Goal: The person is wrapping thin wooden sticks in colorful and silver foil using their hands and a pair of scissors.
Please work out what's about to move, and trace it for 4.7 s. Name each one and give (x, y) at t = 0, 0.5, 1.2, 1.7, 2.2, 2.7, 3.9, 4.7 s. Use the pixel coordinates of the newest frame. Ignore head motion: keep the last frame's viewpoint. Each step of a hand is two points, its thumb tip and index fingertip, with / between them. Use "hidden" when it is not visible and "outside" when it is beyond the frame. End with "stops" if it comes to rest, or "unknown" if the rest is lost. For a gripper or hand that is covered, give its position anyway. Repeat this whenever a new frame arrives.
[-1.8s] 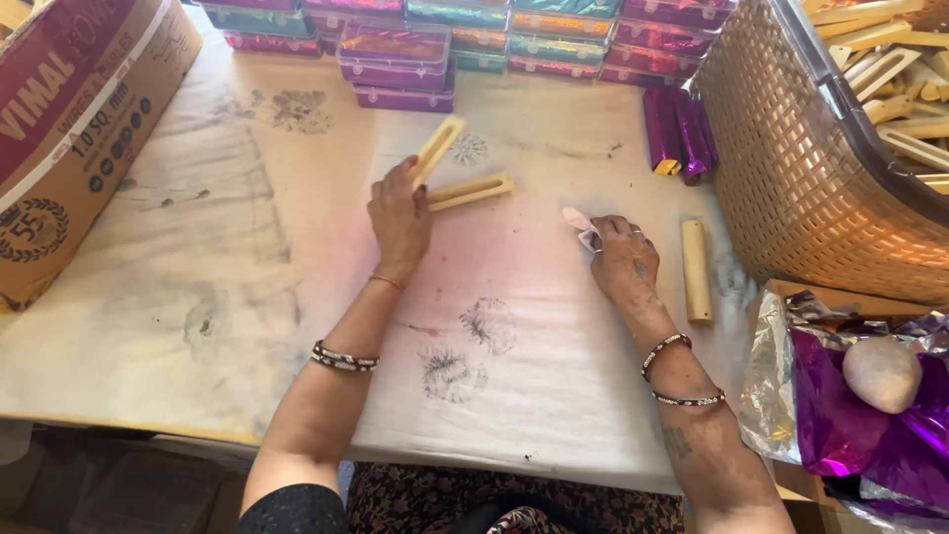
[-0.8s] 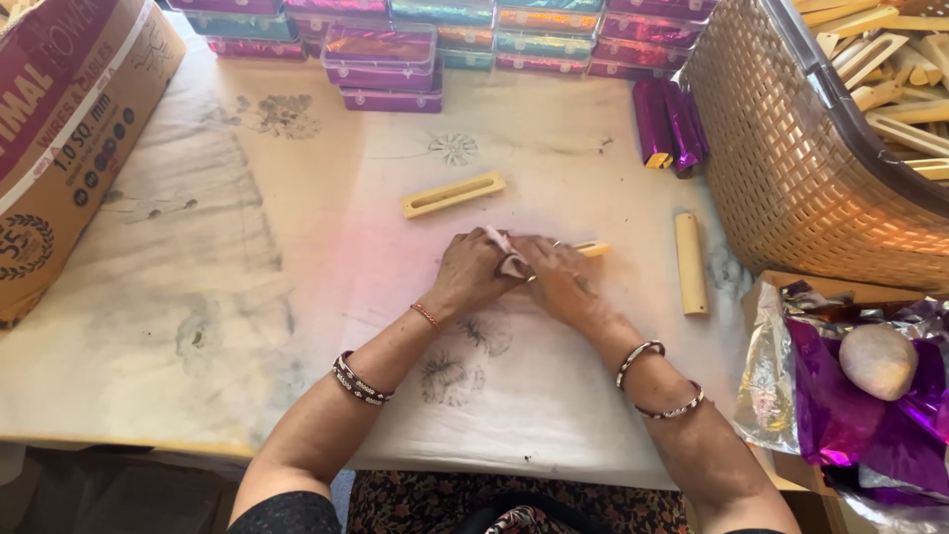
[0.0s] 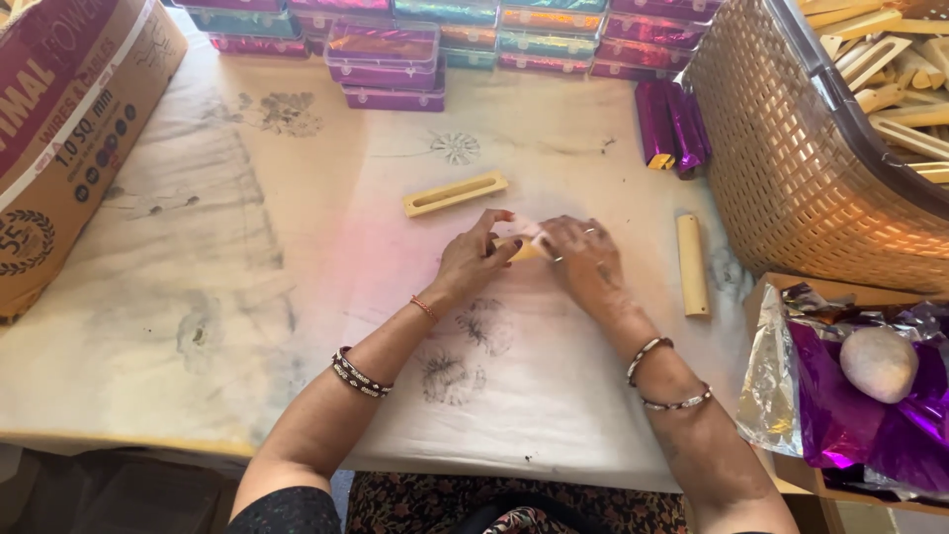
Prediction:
slotted wooden stick: (537, 246) (546, 239) (554, 237) (554, 234) (546, 235) (549, 233) (556, 243) (550, 238)
small pale pink cloth: (526, 233) (518, 235) (524, 231) (601, 212) (561, 222) (570, 219) (531, 242) (569, 229)
left hand: (518, 244)/(511, 221) (523, 257)/(516, 242) (518, 267)/(511, 240) (513, 251)/(507, 243) (508, 241)/(505, 249) (507, 248)/(518, 231) (520, 271)/(518, 245) (510, 248)/(508, 238)
right hand: (547, 246)/(544, 227) (538, 243)/(536, 222) (545, 245)/(536, 229) (612, 219)/(611, 203) (577, 236)/(568, 209) (587, 234)/(578, 207) (549, 259)/(539, 229) (576, 236)/(568, 220)

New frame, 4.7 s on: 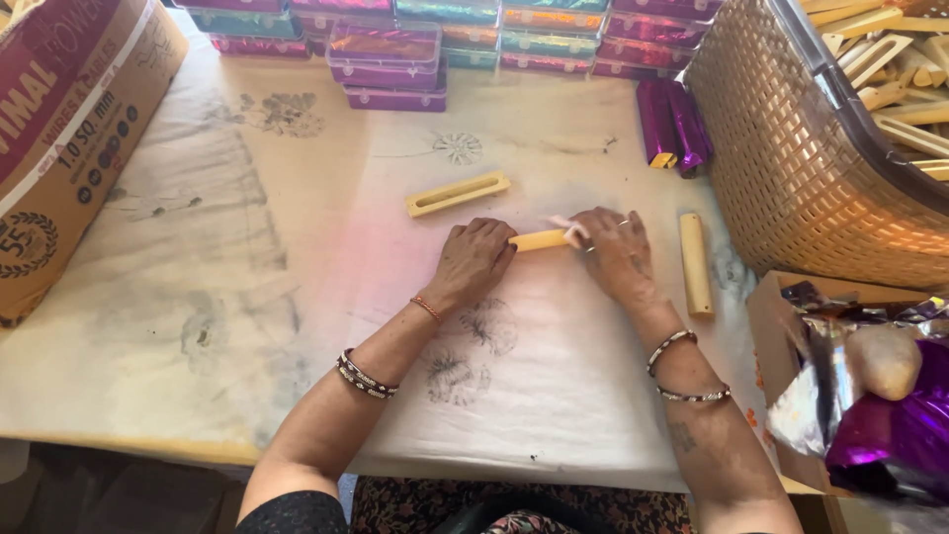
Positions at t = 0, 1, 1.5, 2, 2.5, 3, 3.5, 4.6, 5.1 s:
small pale pink cloth: (571, 230) (559, 234) (597, 217) (567, 225) (562, 220) (589, 225) (555, 238) (591, 217) (528, 239)
left hand: (512, 249)/(511, 239) (522, 276)/(512, 256) (521, 259)/(520, 242) (515, 248)/(521, 226) (522, 255)/(517, 240) (519, 261)/(515, 245) (523, 267)/(518, 240) (520, 268)/(528, 231) (522, 251)/(523, 241)
right hand: (577, 237)/(570, 221) (560, 236)/(559, 220) (608, 225)/(610, 208) (574, 235)/(573, 213) (566, 230)/(568, 204) (603, 232)/(600, 220) (560, 247)/(557, 222) (605, 225)/(605, 213) (546, 258)/(537, 222)

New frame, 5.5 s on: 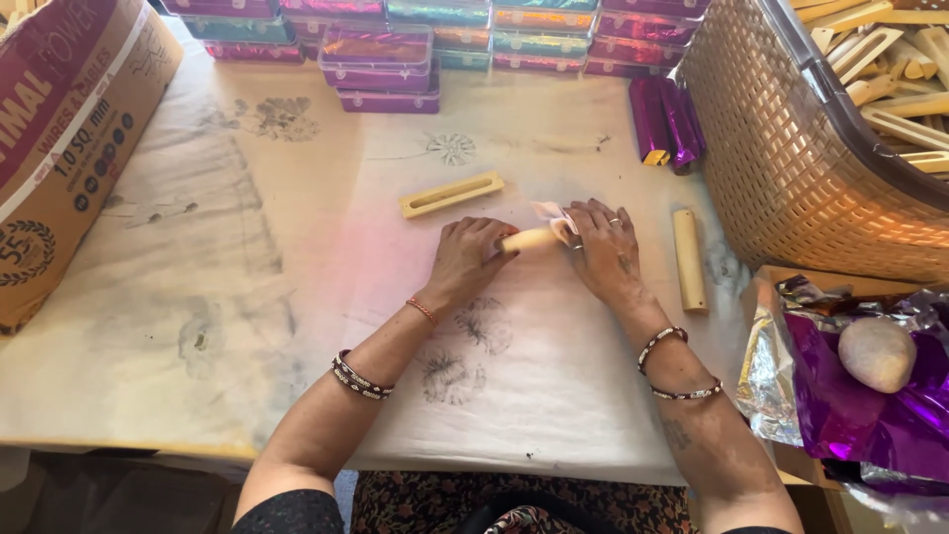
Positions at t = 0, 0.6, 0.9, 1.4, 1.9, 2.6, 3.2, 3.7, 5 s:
small pale pink cloth: (558, 221) (573, 227) (531, 238) (591, 214) (557, 235) (555, 227) (521, 246) (571, 210) (519, 251)
left hand: (511, 256)/(513, 234) (514, 261)/(508, 246) (520, 277)/(515, 242) (515, 258)/(509, 240) (510, 251)/(505, 247) (516, 248)/(511, 238) (515, 256)/(514, 238) (510, 248)/(502, 250) (506, 248)/(503, 238)
right hand: (576, 238)/(568, 211) (585, 238)/(582, 223) (537, 249)/(537, 223) (603, 222)/(607, 206) (573, 251)/(563, 225) (564, 240)/(561, 228) (537, 262)/(528, 236) (583, 222)/(583, 202) (533, 264)/(523, 236)

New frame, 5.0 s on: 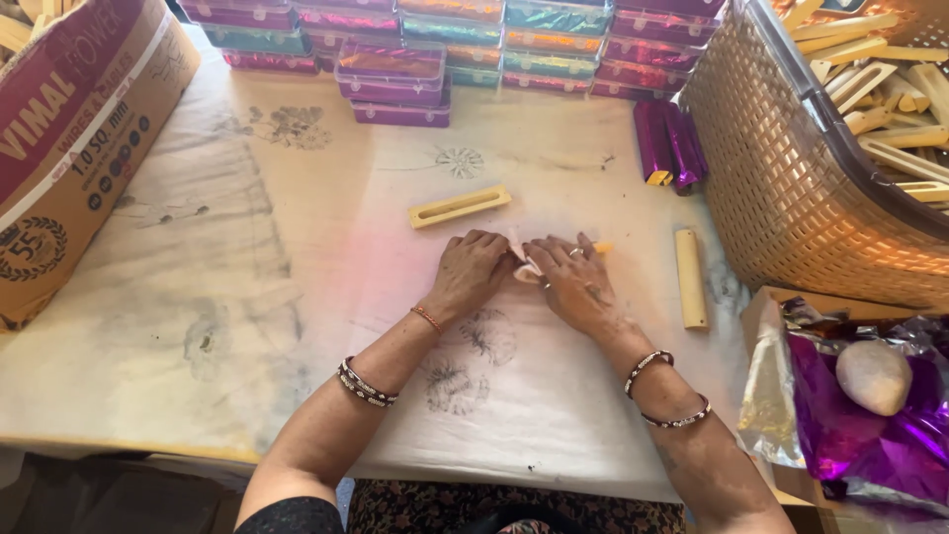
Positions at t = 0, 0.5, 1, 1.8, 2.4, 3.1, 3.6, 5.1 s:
slotted wooden stick: (556, 254) (546, 250) (545, 253) (542, 251) (544, 258) (536, 259) stops
slotted wooden stick: (460, 208) (460, 208) (460, 208) (460, 208) (471, 209) (535, 242) stops
small pale pink cloth: (525, 263) (585, 237) (560, 238) (634, 217) (639, 226) stops
left hand: (512, 259)/(510, 249) (502, 252)/(501, 252) (506, 248)/(499, 253) (506, 251)/(503, 240) (448, 228)/(445, 201) (510, 273)/(517, 222) (506, 261)/(515, 233) (512, 263)/(514, 233)
right hand: (539, 276)/(529, 248) (602, 251)/(593, 237) (564, 250)/(566, 225) (578, 245)/(583, 216) (565, 263)/(562, 249) (569, 250)/(565, 237) (556, 266)/(555, 237) (555, 263)/(556, 231)

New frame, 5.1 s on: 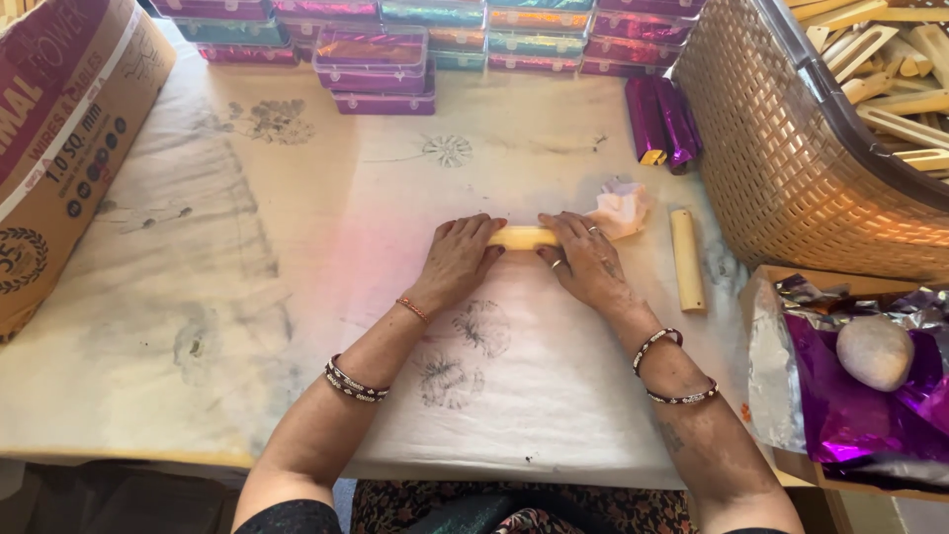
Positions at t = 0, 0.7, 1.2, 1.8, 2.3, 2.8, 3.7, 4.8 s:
right hand: (543, 251)/(543, 217) (547, 246)/(551, 217) (546, 250)/(549, 220) (544, 253)/(547, 222) (544, 245)/(548, 218) (595, 311)/(599, 304) (766, 413)/(763, 401) unknown

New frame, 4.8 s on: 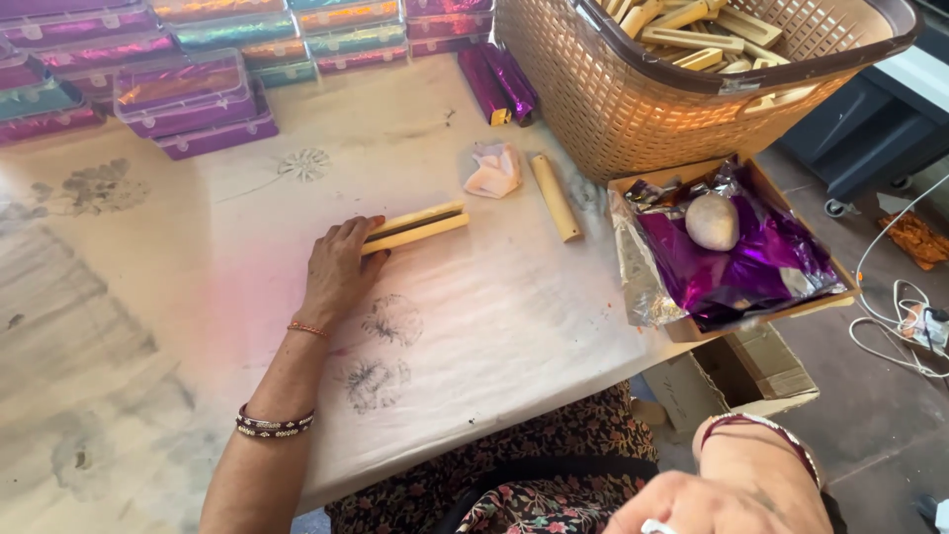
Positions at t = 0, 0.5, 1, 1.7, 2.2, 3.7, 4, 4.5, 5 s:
purple and silver foil sheet: (716, 261) (716, 261) (716, 261) (716, 261) (713, 270) (712, 265) (703, 273) (683, 273) (680, 273)
left hand: (384, 255)/(380, 219) (387, 252)/(381, 217) (397, 257)/(383, 219) (381, 242)/(366, 208) (397, 234)/(387, 202) (669, 304)/(675, 271) (661, 294)/(684, 247) (659, 297)/(669, 280) (661, 294)/(674, 279)

